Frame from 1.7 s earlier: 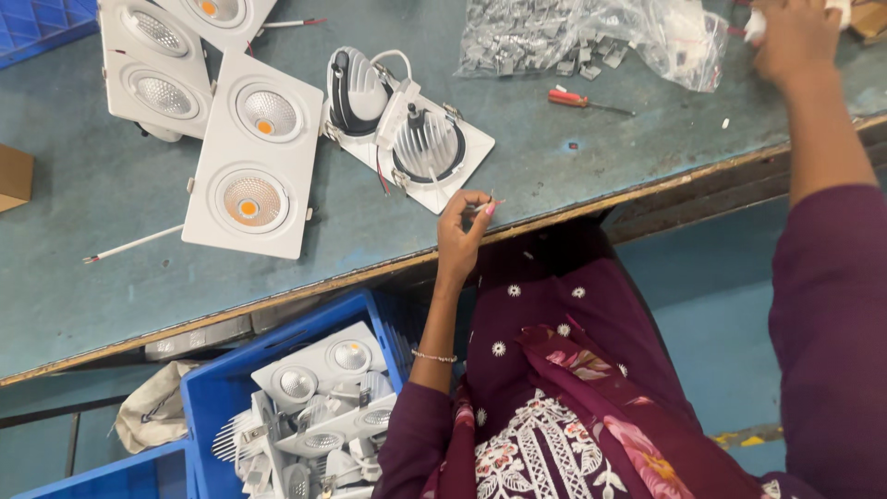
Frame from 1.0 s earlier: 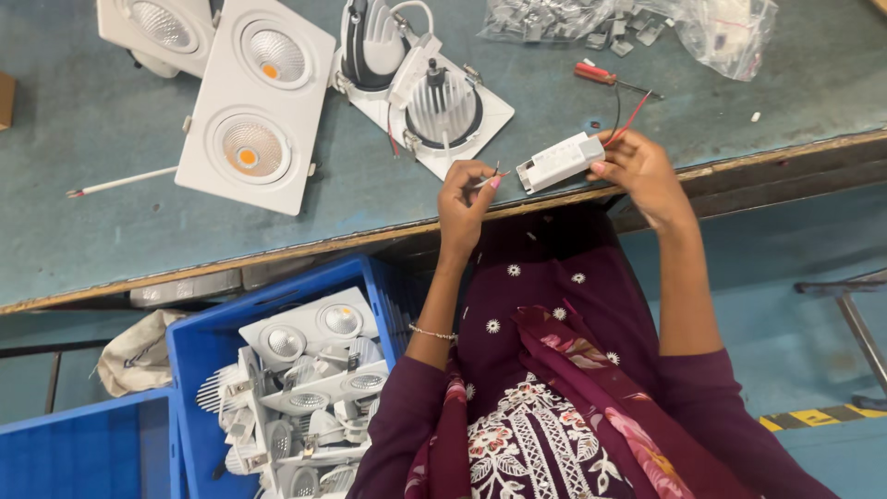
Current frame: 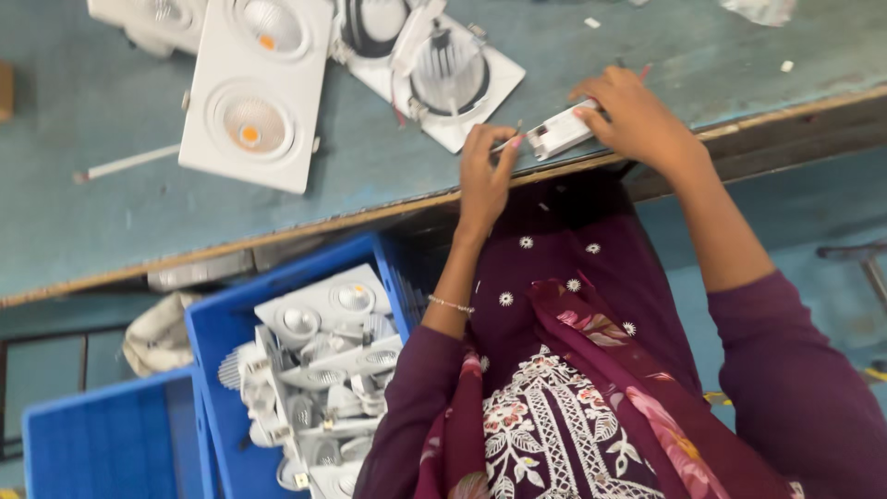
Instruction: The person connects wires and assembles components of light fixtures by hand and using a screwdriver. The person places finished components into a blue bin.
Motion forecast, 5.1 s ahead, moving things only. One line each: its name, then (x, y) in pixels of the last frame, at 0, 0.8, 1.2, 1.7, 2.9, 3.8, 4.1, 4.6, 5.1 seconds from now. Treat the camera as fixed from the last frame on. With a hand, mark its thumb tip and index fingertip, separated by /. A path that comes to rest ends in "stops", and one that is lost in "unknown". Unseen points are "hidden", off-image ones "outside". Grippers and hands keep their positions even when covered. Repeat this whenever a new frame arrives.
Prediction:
white LED driver with red and black wires: (564, 130) (548, 122) stops
red-handled screwdriver: (619, 80) (565, 111) (560, 111) (560, 111) (556, 106) (557, 103) (558, 102) (552, 102) (549, 103)
left hand: (516, 140)/(514, 137) (530, 137)/(522, 132) (530, 135)/(522, 131) (530, 133)/(523, 127) (527, 131)/(522, 129) (534, 124)/(526, 120) (531, 121)/(519, 117) stops
right hand: (578, 116)/(577, 98) (615, 32)/(628, 96) (602, 41)/(625, 99) (599, 44)/(624, 97) (591, 45)/(622, 94) (594, 40)/(621, 88) (602, 40)/(624, 87) (589, 44)/(614, 92) (577, 50)/(608, 90)

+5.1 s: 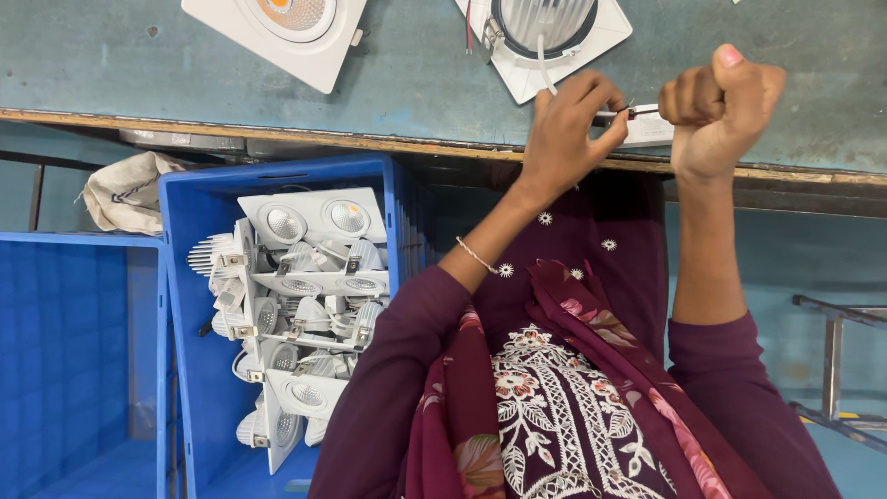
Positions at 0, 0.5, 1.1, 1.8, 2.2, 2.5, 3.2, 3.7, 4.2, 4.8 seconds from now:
red-handled screwdriver: (668, 107) (668, 98) (673, 102) (672, 104) (683, 104) (684, 103) (695, 102) (695, 104) (700, 103) (823, 42)
left hand: (626, 118)/(614, 107) (618, 118)/(613, 102) (619, 110)/(623, 97) (622, 104)/(628, 96) (624, 114)/(624, 100) (624, 104)/(615, 98) (626, 108)/(623, 98) (616, 90)/(603, 95) (626, 88)/(623, 80) (607, 104)/(608, 96)
right hand: (733, 55)/(738, 115) (713, 26)/(724, 89) (714, 19)/(717, 88) (716, 21)/(719, 88) (723, 21)/(724, 87) (725, 17)/(725, 84) (730, 18)/(729, 86) (729, 23)/(726, 88) (729, 18)/(729, 83) (752, 27)/(768, 48)

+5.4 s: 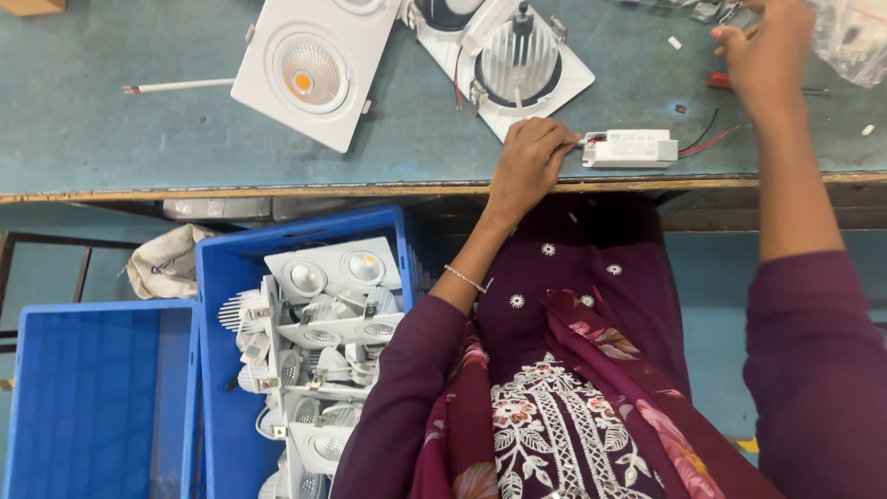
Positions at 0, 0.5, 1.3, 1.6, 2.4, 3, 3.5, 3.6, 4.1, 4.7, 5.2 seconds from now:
white LED driver with red and black wires: (629, 148) (629, 148) (622, 148) (622, 149) (619, 154) (618, 157) (617, 150) (617, 150) (606, 137) stops
small grey terminal cover: hidden (611, 117) (597, 136) (594, 138) (585, 140) (589, 144) (592, 141) (590, 143) (582, 139) stops
left hand: (570, 146)/(572, 139) (565, 147)/(569, 139) (567, 148)/(571, 141) (567, 146)/(569, 141) (564, 149)/(567, 142) (564, 151)/(568, 144) (565, 148)/(568, 139) (566, 147)/(568, 140) (579, 158)/(581, 123) (581, 158)/(576, 134) (575, 154)/(575, 135)
right hand: (723, 34)/(747, 11) (613, 129)/(612, 106) (601, 149)/(603, 138) (598, 148)/(603, 135) (597, 143)/(597, 128) (592, 150)/(599, 132) (587, 154)/(591, 129) (593, 179)/(592, 133) (584, 158)/(595, 121) (575, 157)/(598, 132) (587, 158)/(598, 135)

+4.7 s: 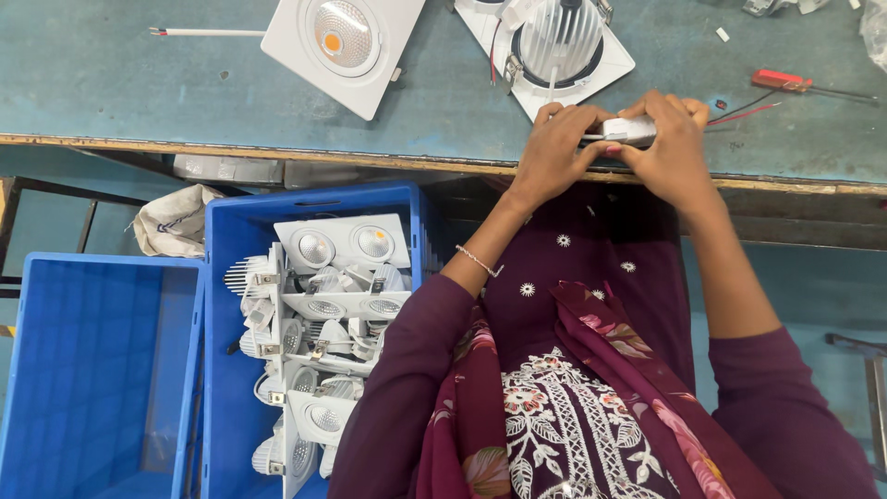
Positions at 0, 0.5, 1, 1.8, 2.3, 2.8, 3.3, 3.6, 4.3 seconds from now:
white LED driver with red and black wires: (638, 130) (639, 131) (637, 136) (649, 141) (550, 36) outside (522, 2) outside (518, 21)
left hand: (613, 146)/(609, 122) (606, 142)/(608, 124) (606, 147)/(610, 126) (556, 103)/(526, 68) (510, 82)/(498, 61) (511, 61)/(477, 53) (507, 43)/(493, 54) (508, 50)/(489, 49) (514, 71)/(512, 64)
right hand: (605, 147)/(631, 122) (617, 148)/(630, 125) (618, 152)/(632, 127) (640, 156)/(637, 135) (565, 59)/(549, 38) outside (607, 3)/(598, 17) (597, 6)/(593, 20) (633, 17)/(621, 21)

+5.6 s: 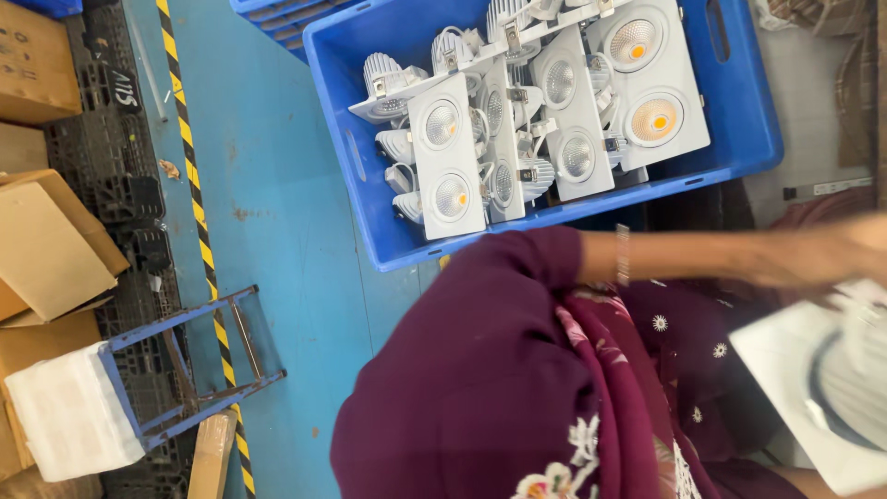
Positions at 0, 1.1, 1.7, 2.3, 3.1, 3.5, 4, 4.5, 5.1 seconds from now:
white twin downlight fixture with a driver attached: (837, 377) (510, 167) (444, 208) (404, 193) hidden hidden hidden hidden hidden
white LED driver with red and black wires: hidden (466, 155) (408, 198) (367, 179) hidden hidden hidden hidden hidden
left hand: outside (484, 176)/(495, 168) (434, 216)/(439, 210) (401, 208)/(399, 210) outside outside outside outside outside
right hand: (851, 246)/(843, 242) (545, 217)/(545, 197) (478, 246)/(481, 234) (448, 236)/(444, 220) outside outside outside outside outside

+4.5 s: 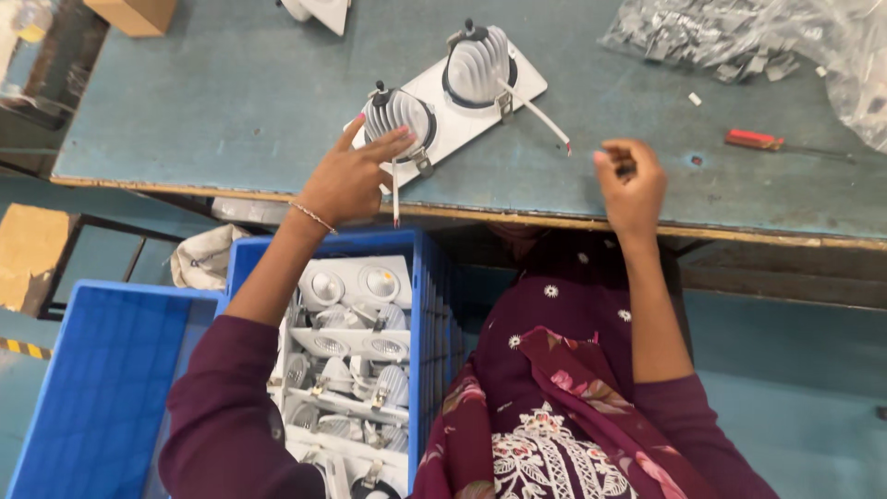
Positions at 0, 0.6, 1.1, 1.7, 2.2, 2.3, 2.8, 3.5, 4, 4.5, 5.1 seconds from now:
red-handled screwdriver: (783, 144) (783, 144) (783, 144) (783, 144) (783, 144) (783, 144) (783, 144) (783, 144) (783, 144) (783, 144) (687, 129)
white twin downlight fixture with loose leads: (441, 108) (464, 107) stops
white LED driver with red and black wires: hidden hidden hidden hidden hidden hidden hidden hidden outside (638, 149) (627, 149)
left hand: (381, 191)/(393, 193) (573, 141)/(579, 122) (567, 160)/(568, 151) (567, 162)/(572, 151) (570, 159)/(574, 155) (567, 156)/(570, 154) (578, 167)/(570, 160) (583, 159)/(581, 153) (581, 156)/(579, 151) stops
right hand: (597, 154)/(606, 145) (580, 132)/(579, 132) (581, 158)/(578, 159) (583, 159)/(584, 155) (585, 165)/(592, 161) (592, 162)/(598, 157) (580, 156)/(584, 161) outside (886, 37)/outside (772, 133)/(780, 107) (613, 132)/(637, 136)

